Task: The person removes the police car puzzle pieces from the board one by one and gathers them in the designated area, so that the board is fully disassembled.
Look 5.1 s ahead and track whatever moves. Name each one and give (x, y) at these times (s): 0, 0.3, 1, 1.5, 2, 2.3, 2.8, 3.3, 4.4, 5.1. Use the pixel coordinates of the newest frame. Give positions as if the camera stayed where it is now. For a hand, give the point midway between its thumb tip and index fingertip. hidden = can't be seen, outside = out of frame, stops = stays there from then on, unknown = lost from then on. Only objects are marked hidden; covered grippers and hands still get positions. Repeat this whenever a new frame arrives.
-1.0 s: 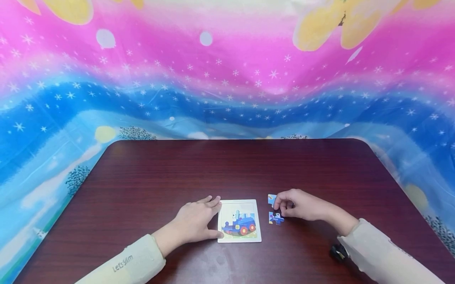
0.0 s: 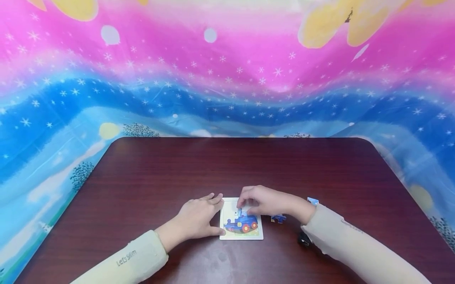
blue puzzle piece with cartoon eye: (240, 217) (240, 217) (240, 216) (240, 217) (240, 216) (241, 216) (241, 216) (241, 214) (246, 211) (264, 208)
right hand: (245, 213) (241, 218) (242, 223) (243, 223) (242, 225) (242, 225) (242, 224) (241, 216) (245, 210) (261, 204)

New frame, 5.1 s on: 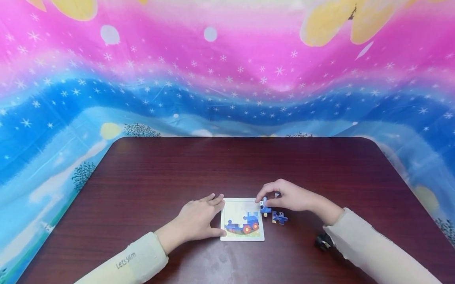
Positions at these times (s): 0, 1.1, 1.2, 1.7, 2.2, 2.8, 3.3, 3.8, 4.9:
blue puzzle piece with cartoon eye: (265, 209) (298, 219) stops
right hand: (262, 205) (298, 214) (298, 215) (299, 215) (293, 209) (267, 212) (250, 218) stops

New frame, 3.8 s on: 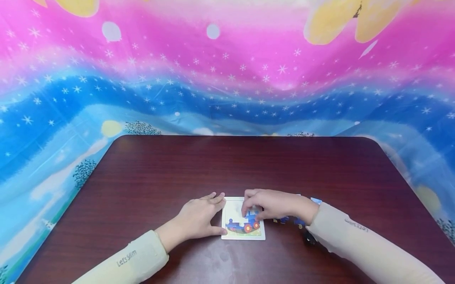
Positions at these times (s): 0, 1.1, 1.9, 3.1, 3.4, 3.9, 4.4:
blue puzzle piece with car rear window: (252, 216) (251, 216) (251, 215) (269, 210) (278, 211) (294, 211) (313, 217)
right hand: (251, 221) (250, 220) (252, 218) (270, 210) (279, 210) (296, 209) (312, 213)

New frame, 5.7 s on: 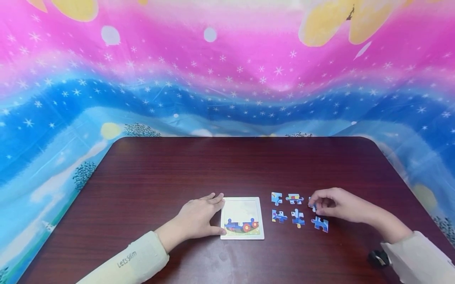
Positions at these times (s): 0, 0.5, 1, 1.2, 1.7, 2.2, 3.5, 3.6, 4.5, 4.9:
right hand: (316, 210) (293, 207) (263, 208) (252, 212) (237, 223) (237, 225) (236, 223) stops

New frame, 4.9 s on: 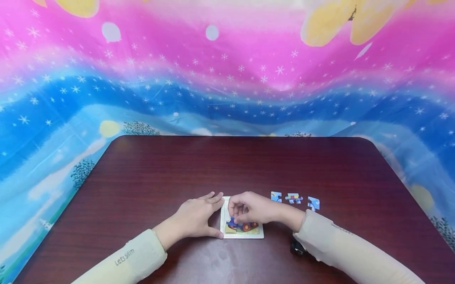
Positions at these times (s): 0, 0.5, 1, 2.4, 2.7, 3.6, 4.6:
corner puzzle piece with car bumper: (232, 224) (242, 222) (255, 220) (284, 232) (284, 234) stops
right hand: (236, 220) (244, 216) (259, 214) (285, 227) (285, 228) (277, 221) (250, 227)

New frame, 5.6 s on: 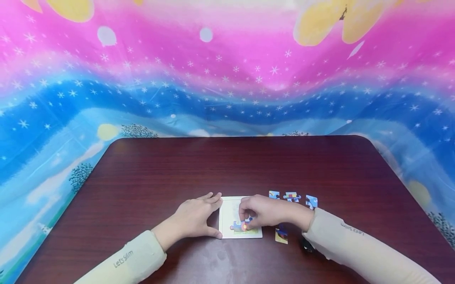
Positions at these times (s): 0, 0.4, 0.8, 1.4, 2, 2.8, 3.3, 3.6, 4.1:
edge puzzle piece with red front wheel: (240, 227) (240, 227) (239, 228) (239, 227) (244, 225) (265, 222) (281, 225) (290, 228) (300, 234)
right hand: (247, 227) (246, 225) (245, 228) (243, 227) (248, 224) (271, 220) (288, 222) (297, 226) (306, 231)

